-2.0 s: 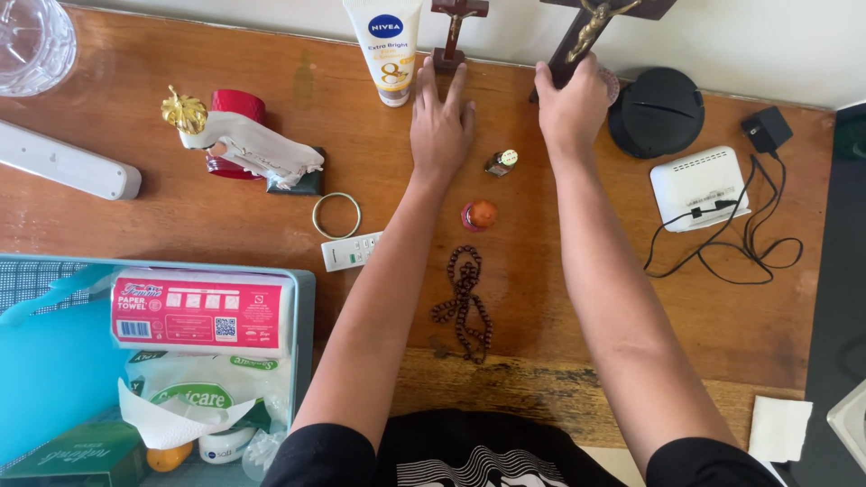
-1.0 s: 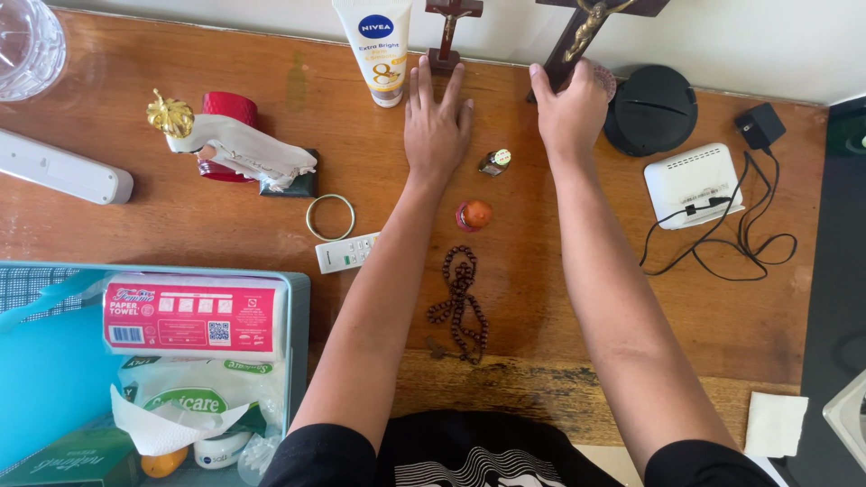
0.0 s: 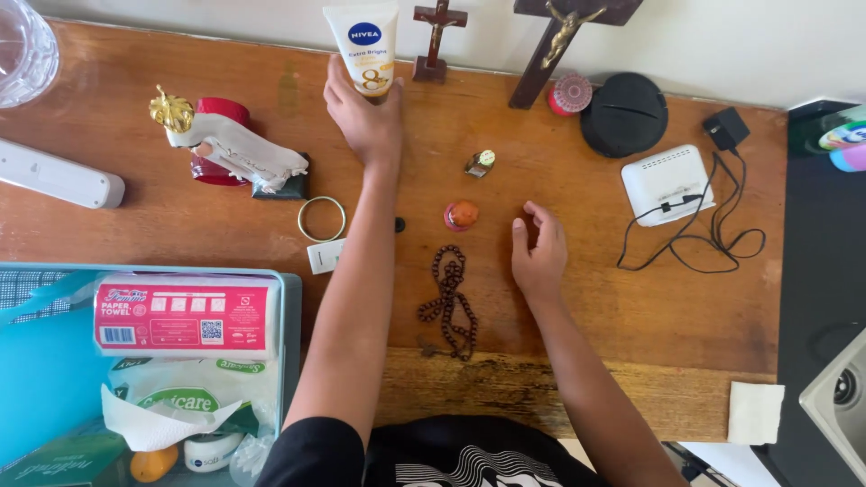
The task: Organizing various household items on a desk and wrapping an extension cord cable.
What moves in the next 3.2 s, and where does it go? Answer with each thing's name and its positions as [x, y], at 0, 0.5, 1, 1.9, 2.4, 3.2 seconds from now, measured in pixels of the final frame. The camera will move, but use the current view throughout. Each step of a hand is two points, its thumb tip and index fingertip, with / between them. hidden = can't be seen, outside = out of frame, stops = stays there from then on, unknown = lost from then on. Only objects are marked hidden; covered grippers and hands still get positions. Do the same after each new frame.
white Nivea lotion tube: [365, 50] [390, 54] [345, 149] [272, 304] [77, 464] [167, 364]
left hand: [400, 82]/[329, 60] [429, 97]/[365, 58] unknown
right hand: [516, 222]/[526, 206] [522, 227]/[529, 213] [524, 224]/[532, 210] [266, 324]/[268, 290] [44, 482]/[39, 420] [227, 391]/[181, 349]

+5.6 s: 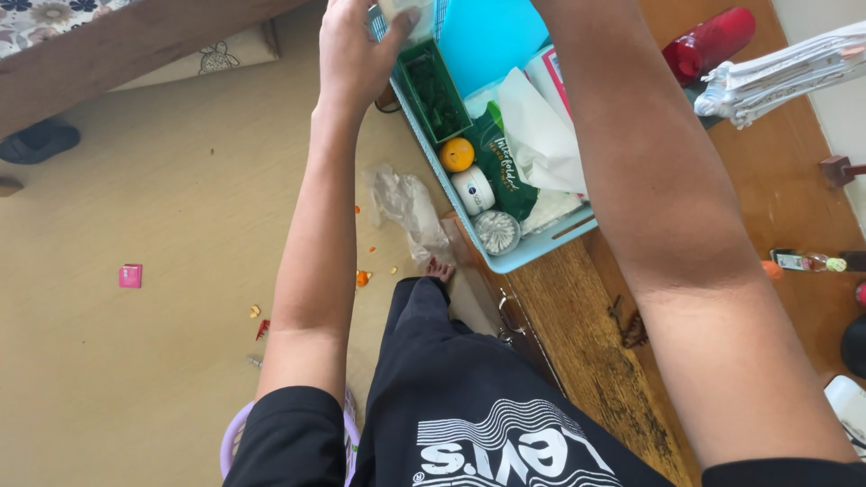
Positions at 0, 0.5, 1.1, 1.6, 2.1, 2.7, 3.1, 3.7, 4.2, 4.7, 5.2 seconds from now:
white Nivea lotion tube: [413, 16] [393, 15] [406, 33] stops
light blue plastic basket of household items: [507, 129] [507, 129] [507, 129] [528, 120] [578, 185] outside outside outside outside outside outside
left hand: [414, 17]/outside [400, 33]/[392, 6] [405, 65]/[358, 27] outside/[432, 5] [451, 27]/[463, 27] [672, 426]/[639, 435] outside outside outside outside outside

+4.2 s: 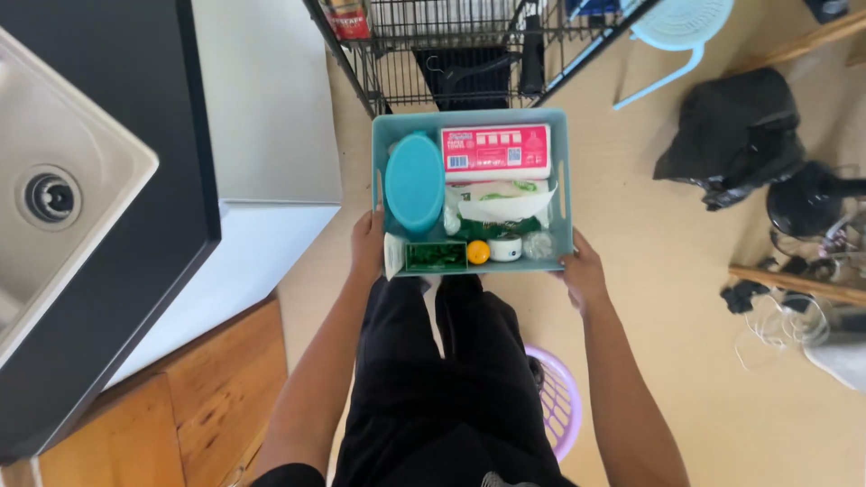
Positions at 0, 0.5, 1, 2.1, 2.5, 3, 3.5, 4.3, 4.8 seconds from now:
light blue plastic basket of household items: [471, 192] [480, 81] [472, 74] [463, 42] [457, 45] [451, 37] [367, 44] stops
left hand: [380, 210]/[390, 224] [407, 114]/[412, 108] [402, 102]/[415, 105] [402, 50]/[397, 55] [403, 54]/[401, 63] [414, 22]/[402, 3] [453, 79]/[423, 54] [334, 229]/[296, 218] [189, 411]/[146, 434]
right hand: [561, 260]/[563, 226] [552, 132]/[554, 106] [546, 124]/[548, 101] [524, 90]/[528, 69] [512, 71]/[514, 51] [504, 74]/[504, 53] [508, 114]/[513, 99] [352, 216]/[337, 203] [189, 400]/[163, 401]

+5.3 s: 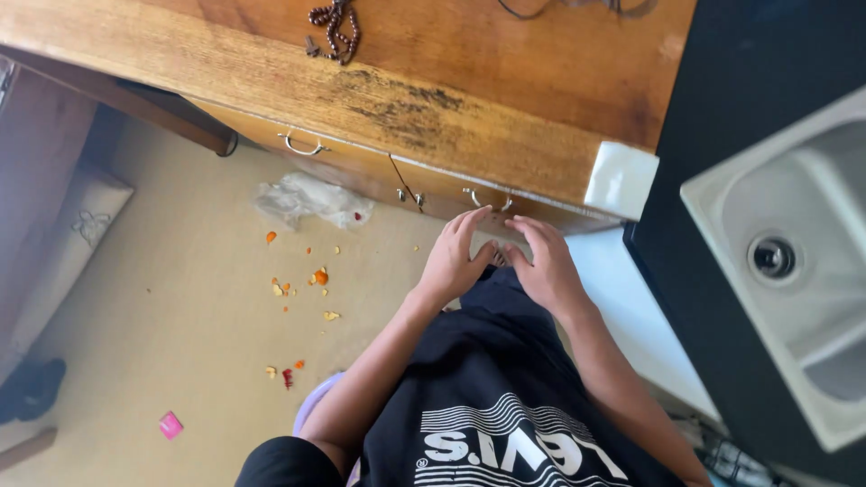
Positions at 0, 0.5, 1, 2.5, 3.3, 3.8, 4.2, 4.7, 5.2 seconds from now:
white router: hidden outside outside [515, 34] [542, 22] [570, 18] outside [569, 13] [553, 4]
left hand: [494, 246]/[487, 208] [486, 139]/[476, 109] [447, 62]/[448, 34] [510, 15]/outside [532, 12]/outside outside outside outside outside
right hand: [507, 249]/[511, 225] [529, 131]/[530, 115] outside [505, 78]/[536, 63] [563, 12]/[567, 9] [555, 21]/[551, 22] [536, 69]/[526, 79] [547, 71]/[533, 80] [532, 60]/[523, 79]

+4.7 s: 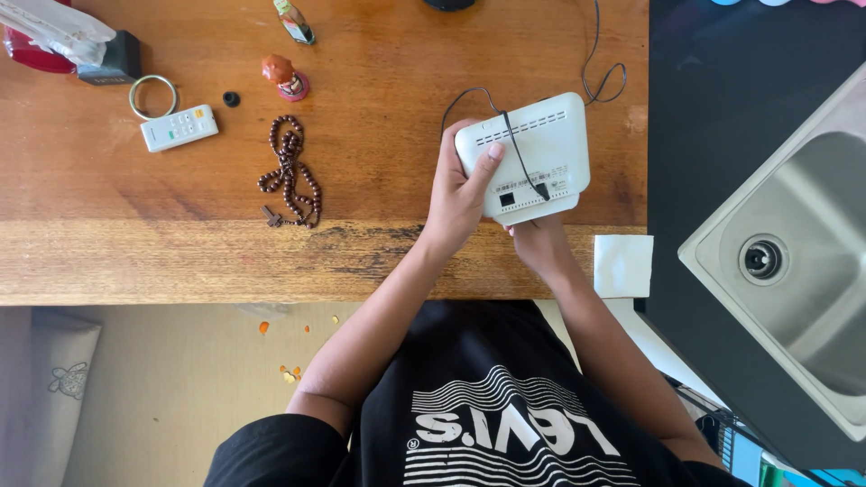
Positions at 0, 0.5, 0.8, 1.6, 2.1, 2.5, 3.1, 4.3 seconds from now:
white router: [525, 157] [505, 151] [480, 137] [538, 234] [528, 242] [503, 207] [453, 147] [487, 209]
left hand: [497, 147]/[487, 127] [473, 137]/[467, 119] [448, 128]/[436, 109] [523, 214]/[519, 175] [514, 222]/[508, 189] [483, 186]/[468, 160] [416, 135]/[405, 122] [463, 174]/[447, 154]
right hand: [511, 199]/[498, 210] [497, 213]/[491, 226] [491, 229]/[486, 226] [544, 184]/[536, 179] [532, 188]/[525, 183] [503, 189]/[491, 187] [473, 244]/[469, 249] [475, 158]/[467, 157]

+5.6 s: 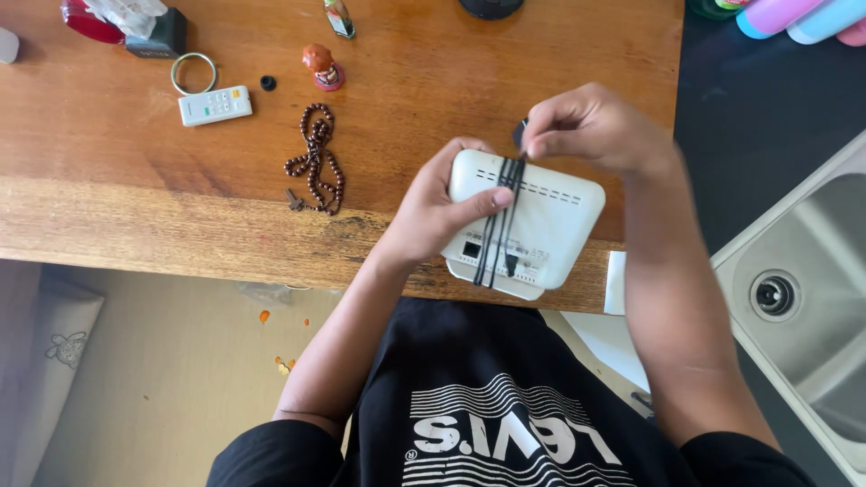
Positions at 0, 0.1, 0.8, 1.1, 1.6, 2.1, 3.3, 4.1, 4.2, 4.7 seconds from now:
white router: [521, 223] [501, 197] [461, 114] [484, 143] [540, 245] [449, 123] [501, 225] [330, 323] [312, 331] [204, 344]
black power adapter with cord: [522, 134] [537, 120] [481, 219] [660, 315] [516, 129] [486, 236] [547, 207] [330, 309] [312, 317] [192, 317]
left hand: [506, 194]/[496, 161] [468, 162]/[459, 134] [429, 95]/[416, 83] [475, 128]/[448, 101] [509, 211]/[508, 165] [427, 103]/[405, 88] [504, 259]/[474, 231] [345, 327]/[350, 306] [321, 336]/[329, 312] [206, 355]/[218, 328]
right hand: [531, 155]/[527, 154] [503, 159]/[494, 166] [536, 241]/[537, 231] [567, 219]/[574, 210] [547, 166]/[551, 158] [470, 225]/[464, 210] [518, 210]/[529, 162] [324, 343]/[319, 286] [305, 354]/[299, 295] [239, 377]/[179, 309]

